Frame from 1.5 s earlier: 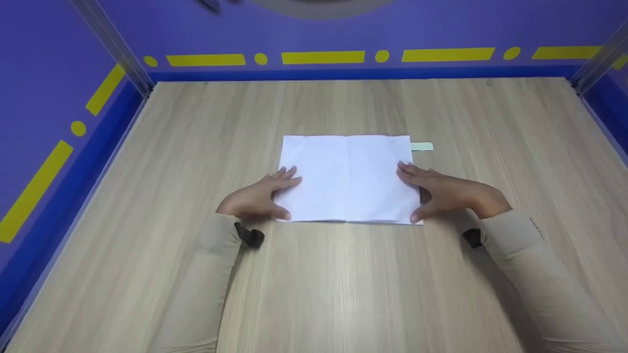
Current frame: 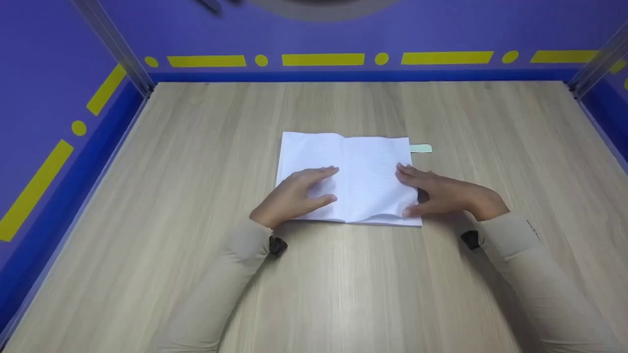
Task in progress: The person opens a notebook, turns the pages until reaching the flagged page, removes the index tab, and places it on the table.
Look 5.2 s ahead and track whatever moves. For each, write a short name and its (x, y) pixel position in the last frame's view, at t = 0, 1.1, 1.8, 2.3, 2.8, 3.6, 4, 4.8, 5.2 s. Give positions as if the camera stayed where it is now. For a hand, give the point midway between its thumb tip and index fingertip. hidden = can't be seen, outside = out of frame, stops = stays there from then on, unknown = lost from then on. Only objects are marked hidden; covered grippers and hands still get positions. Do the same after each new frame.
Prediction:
left hand: (339, 188) (394, 212) (390, 202) (383, 195) (370, 177) (320, 154) (303, 161) (308, 193) (302, 199)
right hand: (404, 196) (403, 195) (403, 196) (410, 185) (411, 184) (412, 184) (411, 185) (407, 190) (404, 194)

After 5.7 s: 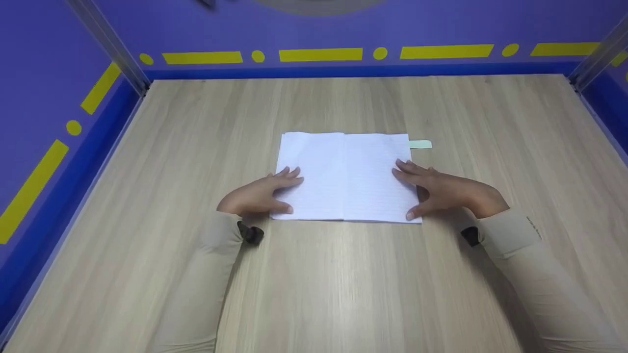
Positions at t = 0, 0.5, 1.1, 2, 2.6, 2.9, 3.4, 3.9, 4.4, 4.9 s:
left hand: (300, 197) (300, 197) (301, 197) (323, 193) (383, 204) (394, 212) (393, 214) (392, 207) (385, 193) (373, 169)

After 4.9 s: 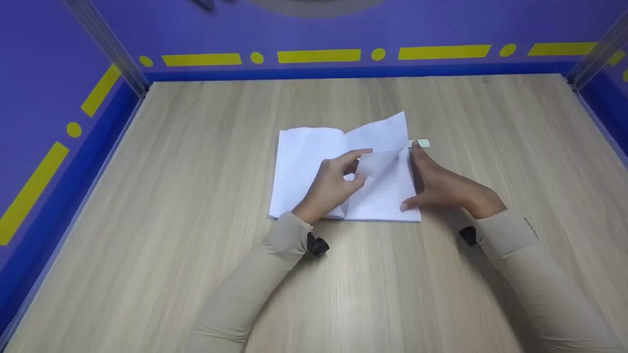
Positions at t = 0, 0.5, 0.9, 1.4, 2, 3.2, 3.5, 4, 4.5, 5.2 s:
left hand: (371, 168) (353, 156) (334, 153) (310, 157) (293, 165) (301, 186) (298, 197) stops
right hand: (411, 177) (405, 184) (402, 186) (402, 186) (402, 187) (401, 192) (400, 193) unknown

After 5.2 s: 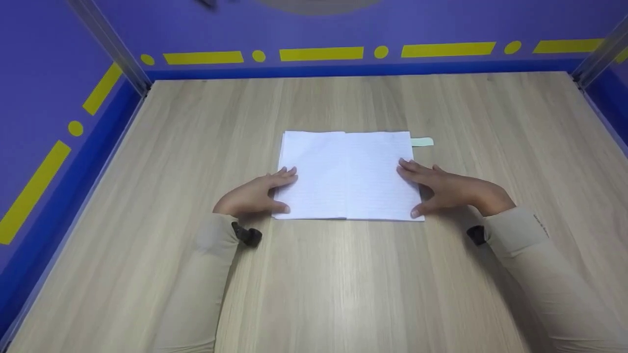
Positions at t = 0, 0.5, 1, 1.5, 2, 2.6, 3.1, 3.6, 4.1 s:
left hand: (296, 195) (296, 196) (297, 196) (296, 196) (296, 195) (302, 192) (326, 193) (371, 198) (393, 210)

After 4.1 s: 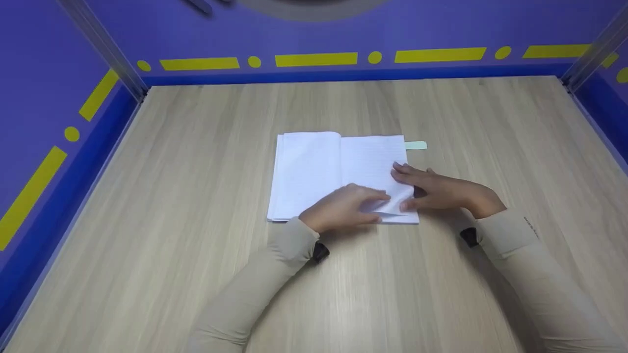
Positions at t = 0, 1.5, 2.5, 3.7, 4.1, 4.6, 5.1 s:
left hand: (387, 213) (388, 202) (357, 156) (320, 151) (308, 153) (297, 163) (293, 173)

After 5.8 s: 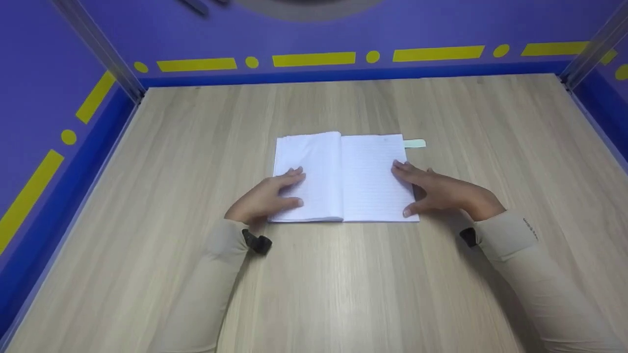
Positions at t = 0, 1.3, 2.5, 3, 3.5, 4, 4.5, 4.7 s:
left hand: (306, 191) (299, 199) (300, 199) (301, 198) (312, 189) (358, 195) (387, 205) (391, 209)

